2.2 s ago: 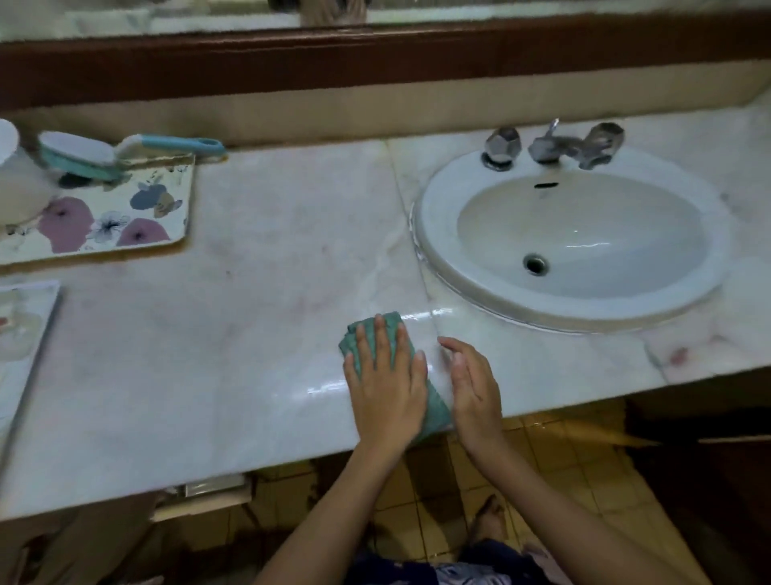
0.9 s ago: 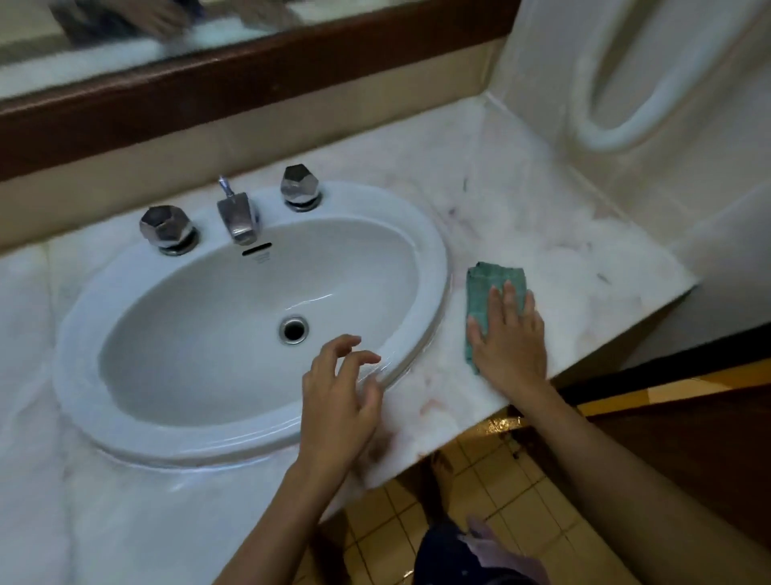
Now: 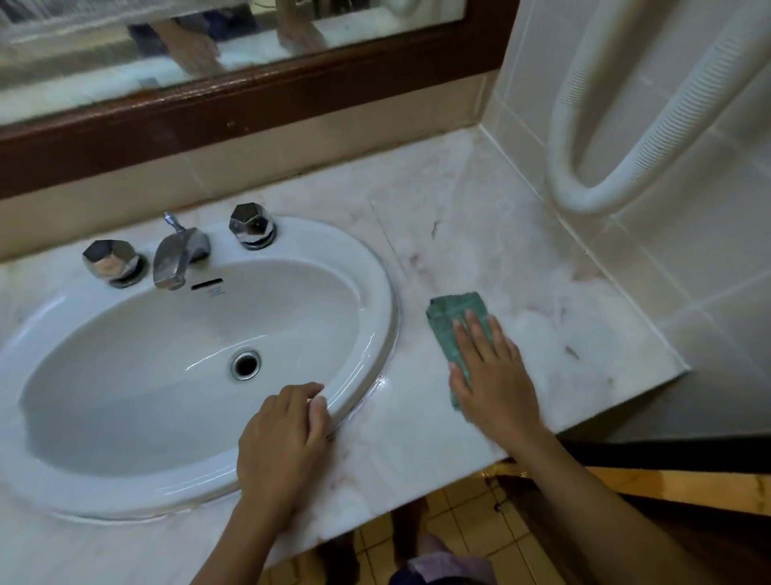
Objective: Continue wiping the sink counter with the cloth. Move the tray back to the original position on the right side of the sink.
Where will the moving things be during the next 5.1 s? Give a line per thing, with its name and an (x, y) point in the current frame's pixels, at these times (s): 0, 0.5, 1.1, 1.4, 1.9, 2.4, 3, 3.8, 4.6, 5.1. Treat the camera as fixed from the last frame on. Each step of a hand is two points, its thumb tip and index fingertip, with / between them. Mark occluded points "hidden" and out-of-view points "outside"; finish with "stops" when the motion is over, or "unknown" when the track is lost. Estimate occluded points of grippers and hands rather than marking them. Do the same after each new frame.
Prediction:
green cloth: (463, 341) (442, 352) (432, 355) (370, 396) outside outside outside stops
left hand: (315, 400)/(321, 397) (315, 400)/(320, 391) (311, 422)/(312, 398) (240, 520)/(247, 477) outside outside outside outside outside (45, 571)/(61, 545)
right hand: (456, 364)/(463, 326) (430, 371)/(438, 333) (424, 362)/(428, 332) (368, 400)/(357, 364) outside outside outside outside outside outside/(392, 555)

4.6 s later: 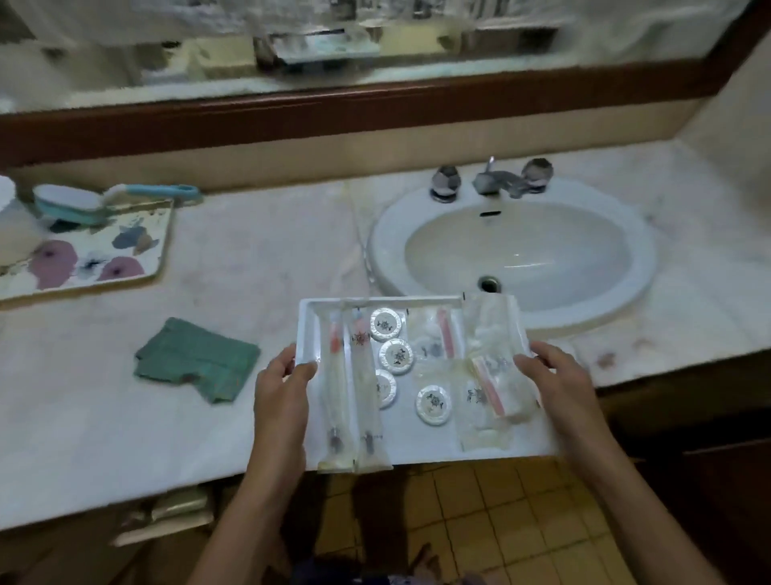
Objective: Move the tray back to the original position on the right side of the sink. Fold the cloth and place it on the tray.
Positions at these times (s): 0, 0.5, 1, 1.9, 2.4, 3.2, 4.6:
green cloth: (198, 359) (198, 359) (198, 359) (198, 359) (198, 359) (198, 359) (134, 315)
white tray of toiletries: (418, 380) (654, 358) (694, 241) (640, 164) (654, 156) hidden hidden
left hand: (312, 357)/(310, 337) (565, 305)/(574, 292) (640, 213)/(639, 218) (617, 152)/(581, 150) (622, 171)/(614, 156) (360, 475)/(358, 460) (112, 390)/(107, 370)
right hand: (512, 354)/(515, 343) (766, 355)/(755, 351) outside (680, 148)/(684, 149) (676, 161)/(674, 153) (429, 344)/(415, 338) (145, 298)/(132, 290)

